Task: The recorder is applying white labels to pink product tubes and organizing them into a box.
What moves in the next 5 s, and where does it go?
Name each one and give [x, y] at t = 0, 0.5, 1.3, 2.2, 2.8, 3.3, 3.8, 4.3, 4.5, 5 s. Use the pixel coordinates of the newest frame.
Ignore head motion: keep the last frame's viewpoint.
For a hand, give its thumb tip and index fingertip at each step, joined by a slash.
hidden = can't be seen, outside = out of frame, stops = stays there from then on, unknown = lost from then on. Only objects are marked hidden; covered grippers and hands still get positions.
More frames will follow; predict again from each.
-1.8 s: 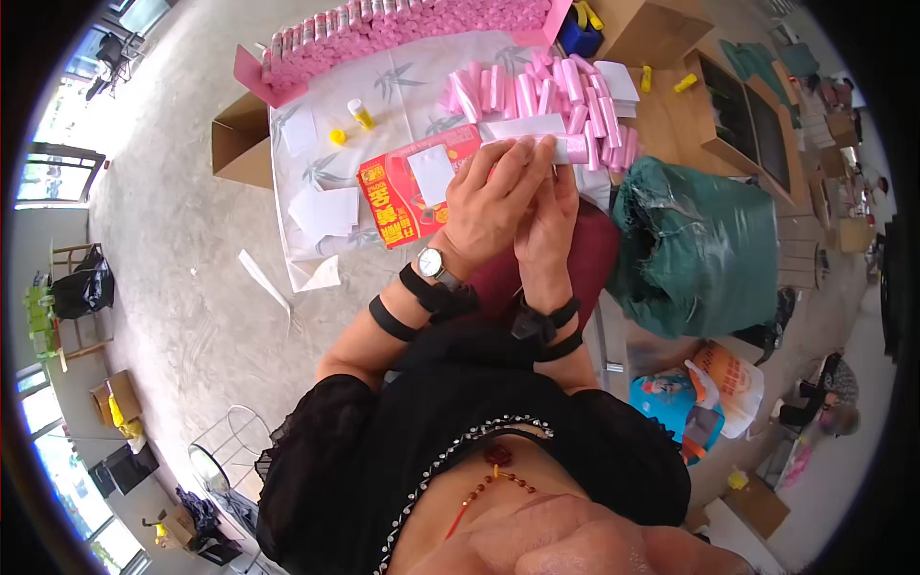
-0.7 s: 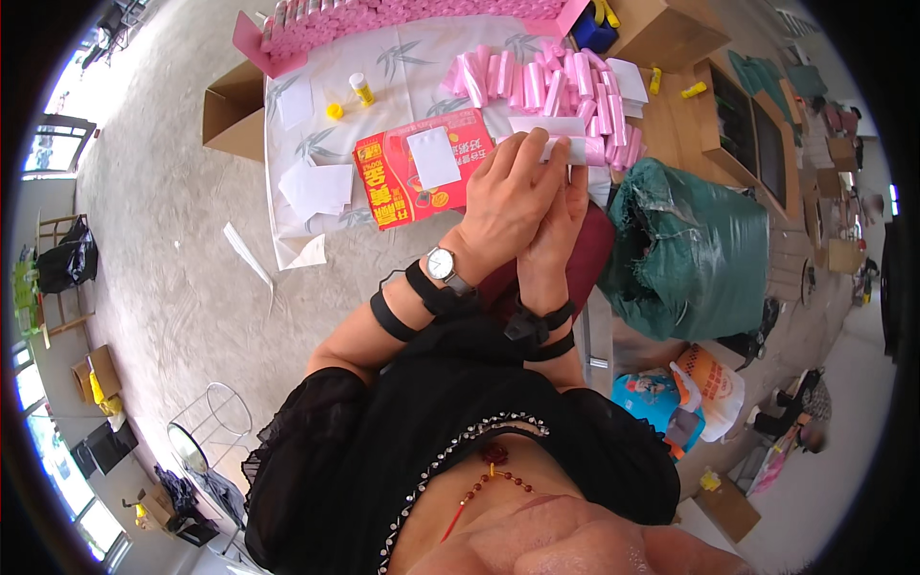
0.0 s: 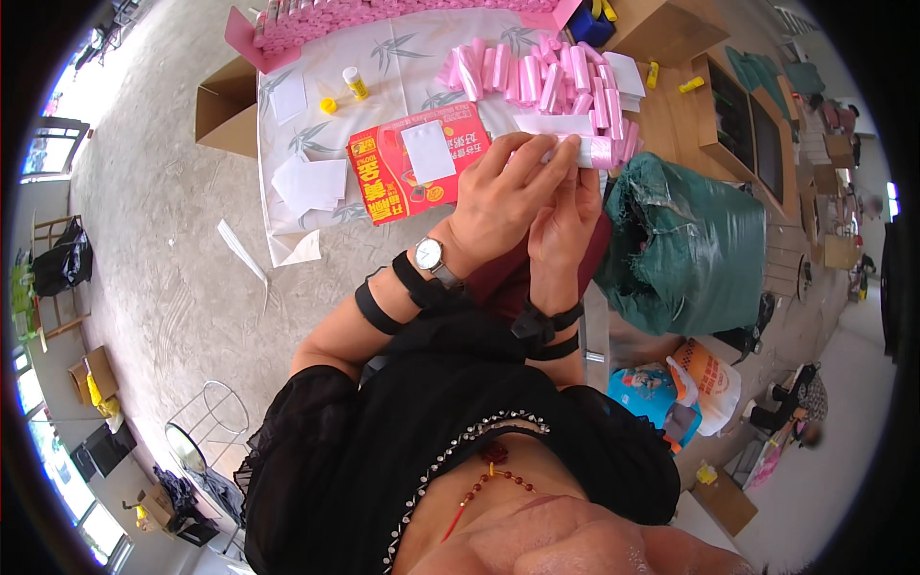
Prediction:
pink tube with white label: [563, 151] [571, 153] [573, 147] [569, 141] [558, 142] [562, 144] [551, 167] [557, 179] [548, 175] [505, 190]
left hand: [545, 177]/[578, 137] [546, 168]/[584, 144] [561, 155]/[581, 132] [558, 148]/[567, 130] [550, 148]/[546, 134] [558, 159]/[544, 140] [525, 173]/[523, 156] [513, 179]/[523, 161] [508, 189]/[520, 159] [479, 210]/[486, 172]
right hand: [569, 163]/[570, 139] [576, 170]/[581, 144] [587, 159]/[590, 135] [581, 151]/[579, 138] [569, 145]/[569, 135] [574, 153]/[571, 131] [556, 185]/[560, 148] [545, 200]/[544, 166] [542, 194]/[537, 165] [521, 212]/[510, 173]

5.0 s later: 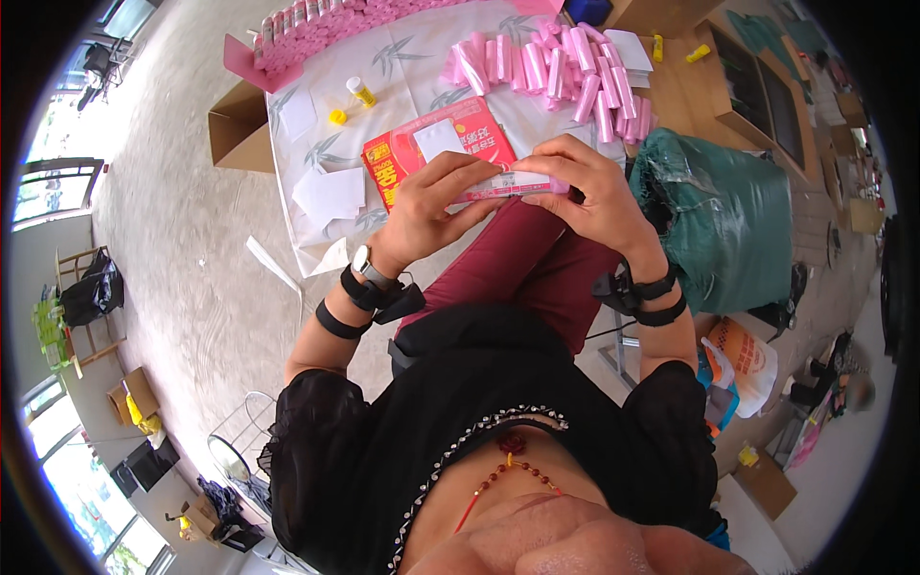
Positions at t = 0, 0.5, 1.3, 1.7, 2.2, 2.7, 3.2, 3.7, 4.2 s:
pink tube with white label: [506, 185] [473, 179] [401, 136] [287, 67] [266, 40] [264, 31] [254, 40] stops
left hand: [493, 206]/[494, 168] [464, 199]/[442, 170] [419, 166]/[404, 144] [291, 70]/[299, 70] [274, 48]/[267, 45] [338, 72]/[341, 58] [276, 64]/[271, 46] [301, 43]/[305, 22] [331, 28]/[337, 11]
right hand: [534, 203]/[518, 166] [516, 190]/[531, 167] [447, 164]/[465, 142] [453, 183]/[463, 152] [470, 198]/[469, 176] [489, 202]/[486, 187] stops

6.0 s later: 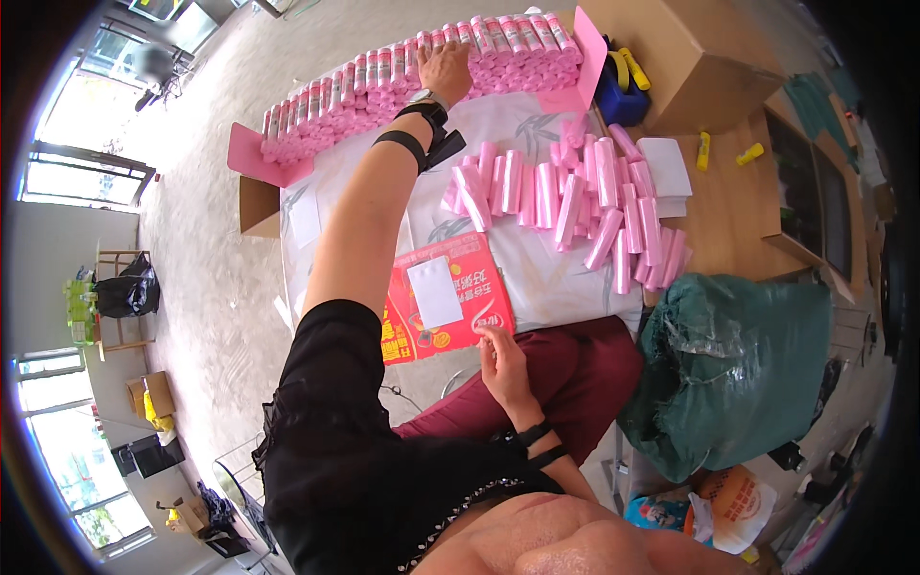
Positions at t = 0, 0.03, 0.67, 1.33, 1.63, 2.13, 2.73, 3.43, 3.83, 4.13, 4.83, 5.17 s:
pink tube: hidden hidden hidden hidden hidden hidden hidden [503, 181] [503, 181] [510, 191] [448, 372] [453, 387]
left hand: [457, 70]/[467, 49] [461, 70]/[471, 49] [499, 66]/[504, 45] [501, 63]/[505, 51] [503, 65]/[505, 52] [506, 65]/[510, 52] [507, 66]/[510, 52] [478, 107]/[483, 81] [510, 219]/[514, 161] [509, 211]/[536, 138] [461, 370]/[481, 278] [462, 400]/[425, 322]
right hand: [485, 343]/[484, 330] [484, 343]/[483, 330] [486, 343]/[485, 330] [487, 342]/[484, 329] [486, 342]/[483, 329] [487, 341]/[484, 328] [487, 342]/[484, 328] [493, 337]/[492, 325] [477, 338]/[475, 326] [483, 336]/[481, 325] [493, 326]/[484, 317] [470, 355]/[462, 333]

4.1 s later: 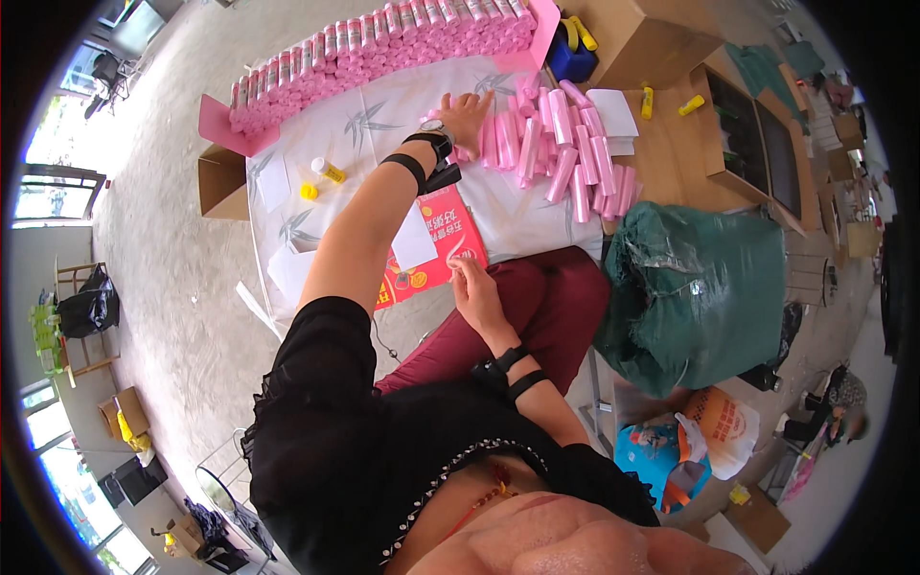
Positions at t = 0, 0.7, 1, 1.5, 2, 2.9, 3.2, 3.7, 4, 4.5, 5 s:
pink tube: [471, 137] [447, 272] [453, 286] [417, 302] [410, 300] [403, 265] [403, 244] [405, 242] stops
left hand: [469, 159]/[491, 94] [446, 294]/[463, 193] [453, 318]/[419, 231] [421, 306]/[413, 288] [418, 305]/[404, 301] [401, 271]/[400, 261] [401, 255]/[396, 243] [404, 264]/[397, 245] [417, 268]/[411, 250] [409, 252]/[406, 246] [408, 242]/[398, 237]
right hand: [456, 273]/[453, 262] [471, 249]/[460, 245] [458, 268]/[445, 253] [448, 280]/[435, 254] [435, 286]/[433, 256] [435, 262]/[435, 248] [437, 242]/[431, 225] [437, 239]/[427, 224] [435, 237]/[426, 224] stops

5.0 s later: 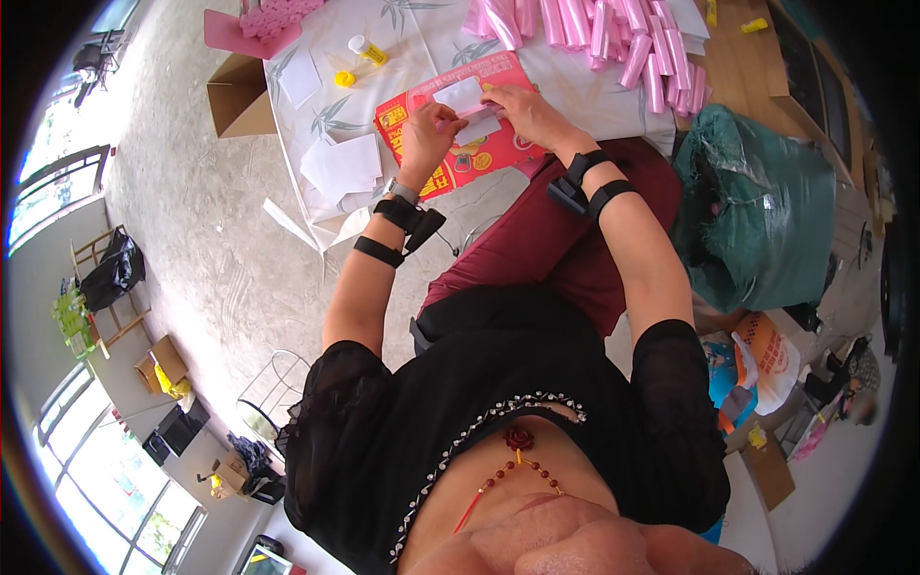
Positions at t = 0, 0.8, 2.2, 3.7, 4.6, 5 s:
pink tube: [471, 116] [469, 115] [481, 114] [379, 60] [625, 117] [654, 128]
white-backed printed label: [464, 105] [469, 108] [468, 104] [407, 58] [613, 88] [648, 98]
left hand: [465, 124]/[452, 120] [462, 120]/[454, 112] [482, 130]/[480, 109] [387, 74]/[389, 63] [599, 154]/[637, 121] [631, 173]/[677, 135]
right hand: [501, 113]/[485, 98] [503, 105]/[479, 90] [500, 109]/[482, 97] [478, 119]/[473, 96] [625, 136]/[618, 94] [654, 147]/[659, 105]

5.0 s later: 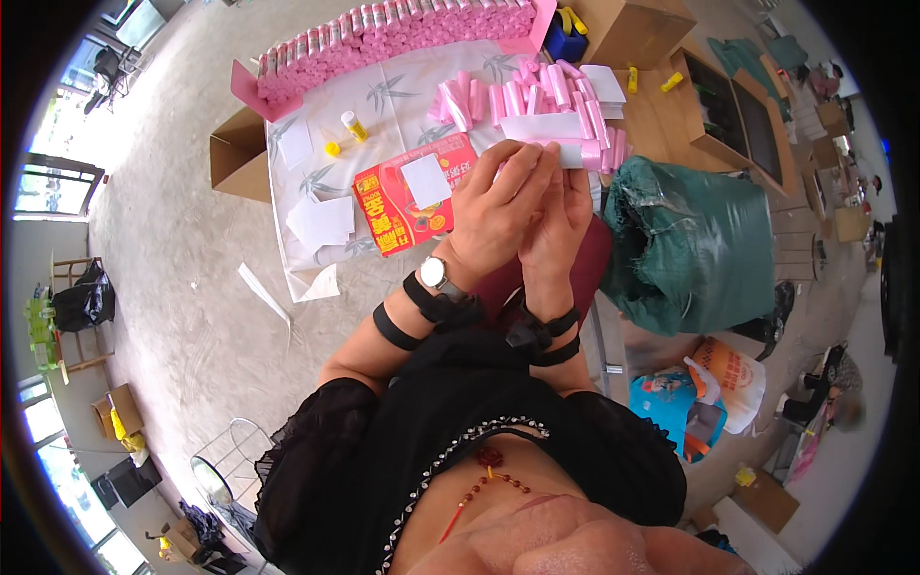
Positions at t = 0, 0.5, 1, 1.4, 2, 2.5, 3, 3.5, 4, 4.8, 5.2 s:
pink tube: [549, 154] [561, 162] [571, 159] [566, 165] [572, 171] [586, 167] [588, 159] [585, 166] [578, 162] stops
white-backed printed label: [543, 135] [556, 143] [568, 141] [560, 147] [569, 161] [591, 159] [593, 151] stops
left hand: [537, 188]/[558, 147] [550, 191]/[576, 154] [559, 193]/[587, 151] [552, 191]/[578, 156] [542, 184]/[579, 160] [554, 168]/[588, 153] [564, 162]/[595, 143] [561, 171]/[592, 153] [564, 166]/[579, 147] [575, 163]/[574, 147] [574, 163]/[571, 149]
right hand: [553, 169]/[556, 142] [564, 174]/[566, 150] [576, 172]/[579, 146] [568, 177]/[577, 153] [571, 185]/[579, 159] [587, 179]/[596, 150] [592, 172]/[599, 144] [590, 177]/[596, 151] [583, 169]/[586, 147] stops

